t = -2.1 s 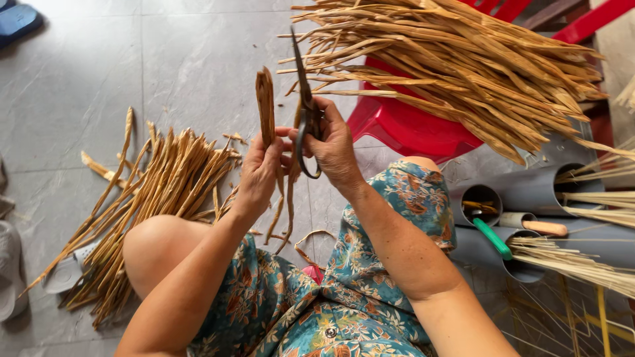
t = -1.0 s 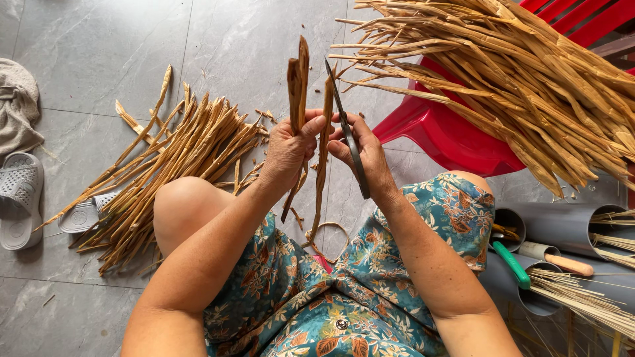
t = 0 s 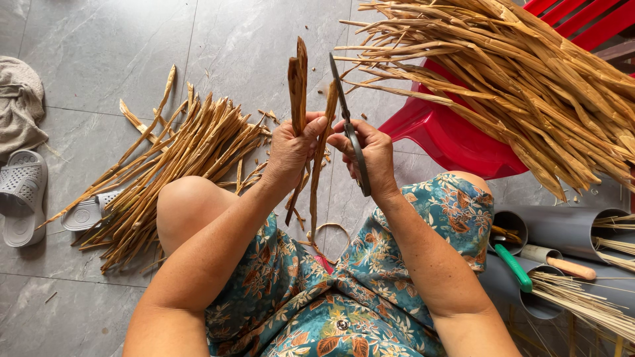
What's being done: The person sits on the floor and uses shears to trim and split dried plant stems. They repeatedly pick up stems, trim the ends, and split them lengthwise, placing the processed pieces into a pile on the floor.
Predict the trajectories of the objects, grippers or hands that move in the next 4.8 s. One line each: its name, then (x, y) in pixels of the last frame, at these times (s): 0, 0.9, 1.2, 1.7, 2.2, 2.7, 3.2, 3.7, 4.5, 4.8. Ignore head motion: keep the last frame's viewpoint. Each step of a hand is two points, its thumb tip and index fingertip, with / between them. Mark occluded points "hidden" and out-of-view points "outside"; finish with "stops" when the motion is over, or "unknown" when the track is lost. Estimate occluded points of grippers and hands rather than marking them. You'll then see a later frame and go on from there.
dark metal shears: (347, 119) (386, 101) (381, 102) (359, 106) (359, 114) (362, 129) (348, 133) (347, 132) (376, 119) (403, 114)
small bunch of dried stems: (307, 141) (330, 162) (316, 156) (316, 153) (308, 151) (315, 156) (317, 154) (315, 152) (340, 173) (341, 169)
left hand: (321, 121)/(329, 120) (348, 148)/(361, 151) (325, 125)/(332, 136) (330, 132)/(329, 133) (318, 119)/(322, 111) (332, 132)/(332, 132) (334, 131)/(337, 119) (331, 129)/(333, 117) (362, 170)/(357, 135) (349, 151)/(357, 160)
right hand: (332, 138)/(336, 131) (356, 119)/(371, 99) (353, 126)/(368, 103) (340, 123)/(352, 101) (339, 135)/(361, 105) (340, 155)/(359, 120) (327, 160)/(348, 122) (326, 158)/(344, 125) (350, 142)/(374, 114) (372, 131)/(392, 109)

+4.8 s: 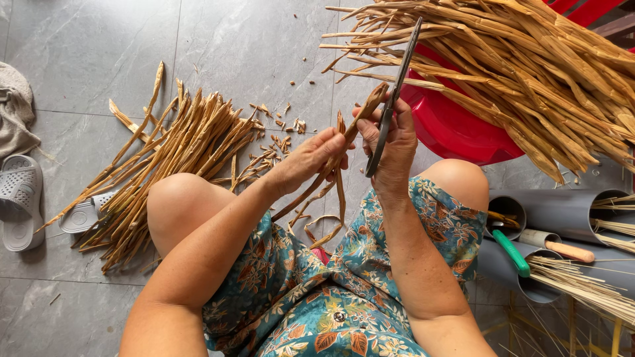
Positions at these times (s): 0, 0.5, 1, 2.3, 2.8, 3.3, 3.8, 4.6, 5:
dark metal shears: (392, 101) (390, 101) (389, 102) (327, 127) (325, 129) (327, 126) (339, 120) (332, 128) (413, 115)
small bunch of dried stems: (332, 161) (326, 163) (310, 162) (299, 154) (298, 154) (299, 155) (305, 149) (309, 139) (399, 111)
left hand: (339, 142)/(348, 151) (330, 134)/(340, 145) (325, 125)/(331, 133) (305, 107)/(307, 107) (301, 105)/(305, 106) (306, 109)/(308, 110) (309, 106)/(315, 103) (311, 103)/(320, 86) (328, 134)/(350, 155)
right hand: (362, 121)/(381, 96) (360, 126)/(373, 100) (362, 125)/(373, 101) (305, 163)/(329, 123) (307, 159)/(326, 129) (312, 157)/(331, 126) (320, 144)/(328, 123) (310, 141)/(323, 118) (378, 120)/(392, 99)

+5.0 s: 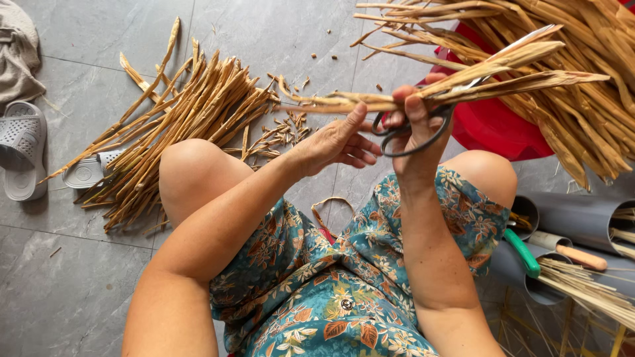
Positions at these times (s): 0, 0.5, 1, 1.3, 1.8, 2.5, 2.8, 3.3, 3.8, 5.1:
dark metal shears: (451, 99) (341, 143) (390, 114) (426, 106) (434, 106) (432, 95) (343, 120) (364, 98) (359, 99) outside
small bunch of dried stems: (437, 93) (275, 72) (246, 92) (273, 70) (286, 104) (269, 74) (283, 82) (347, 72) (311, 101) outside
left hand: (353, 111)/(372, 136) (246, 10)/(260, 1) (236, 23)/(252, 22) (281, 74)/(291, 69) (300, 112)/(305, 102) (282, 62)/(295, 67) (265, 27)/(291, 30) (296, 55)/(304, 54) (353, 148)/(356, 144) (302, 49)/(307, 20)
right hand: (413, 100)/(430, 80) (325, 175)/(327, 148) (382, 148)/(385, 112) (407, 128)/(414, 101) (421, 134)/(421, 101) (408, 116)/(413, 98) (317, 154)/(336, 117) (342, 123)/(357, 98) (350, 125)/(368, 99) outside

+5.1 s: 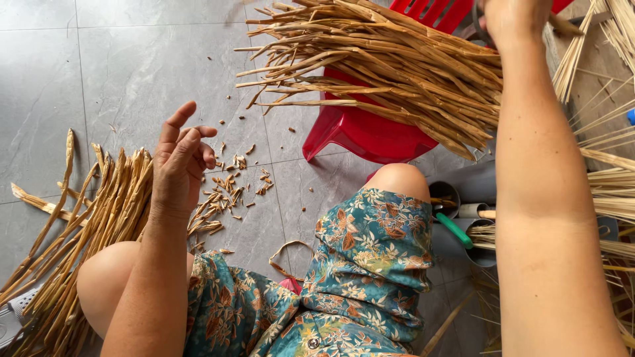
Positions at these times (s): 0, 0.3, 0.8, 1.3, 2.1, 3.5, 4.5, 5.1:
dark metal shears: (480, 22) (471, 43) (448, 77) (418, 122) (319, 122) (299, 121) (296, 117) (282, 119)
small bunch of dried stems: hidden hidden hidden hidden (111, 233) (98, 230) (261, 175) (256, 177)
right hand: (493, 4)/outside (464, 56)/(480, 36) unknown

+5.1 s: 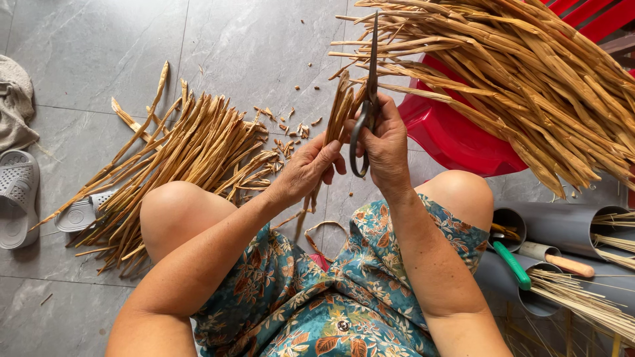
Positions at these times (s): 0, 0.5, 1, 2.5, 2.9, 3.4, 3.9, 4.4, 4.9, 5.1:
dark metal shears: (370, 97) (409, 96) (402, 98) (336, 128) (335, 128) (335, 128) (372, 102) (375, 98) (360, 103) (360, 107)
small bunch of dried stems: (325, 149) (321, 158) (317, 157) (310, 152) (311, 151) (310, 152) (322, 164) (331, 167) (314, 165) (308, 155)
left hand: (336, 143)/(353, 139) (337, 143)/(353, 148) (338, 144)/(351, 136) (321, 127)/(322, 121) (320, 127)/(322, 122) (318, 126)/(322, 122) (345, 151)/(349, 149) (332, 140)/(351, 152) (334, 140)/(335, 143) (325, 129)/(326, 129)
right hand: (350, 121)/(364, 97) (370, 115)/(393, 92) (365, 121)/(388, 96) (316, 160)/(336, 123) (313, 157)/(333, 125) (316, 152)/(332, 124) (347, 127)/(366, 101) (351, 129)/(364, 101) (342, 131)/(354, 104) (340, 133)/(353, 108)

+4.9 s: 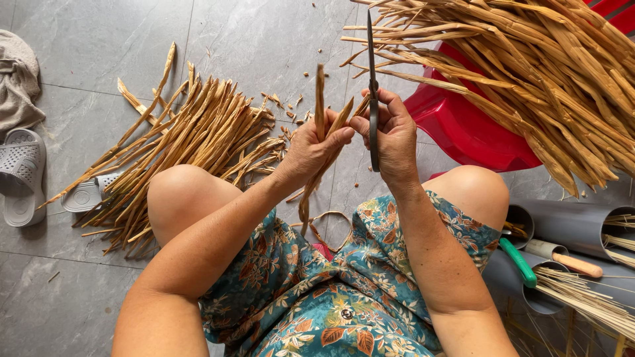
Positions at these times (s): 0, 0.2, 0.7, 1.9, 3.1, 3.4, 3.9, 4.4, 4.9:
dark metal shears: (373, 91) (373, 95) (343, 116) (342, 118) (373, 97) (383, 95) (375, 92) (365, 110) (345, 116)
small bunch of dried stems: (322, 154) (316, 144) (312, 143) (312, 145) (330, 163) (336, 159) (329, 152) (318, 143) (316, 143)
left hand: (344, 129)/(344, 132) (335, 117)/(336, 117) (324, 107)/(327, 106) (324, 108)/(326, 110) (353, 139)/(350, 138) (352, 139)/(356, 140) (338, 122)/(344, 121) (323, 108)/(324, 107) (323, 109)/(320, 101)
right hand: (353, 120)/(366, 92) (350, 122)/(364, 96) (321, 145)/(346, 111) (324, 142)/(342, 115) (350, 121)/(364, 98) (360, 115)/(370, 92) (353, 121)/(363, 95) (337, 132)/(362, 100) (320, 144)/(349, 109)

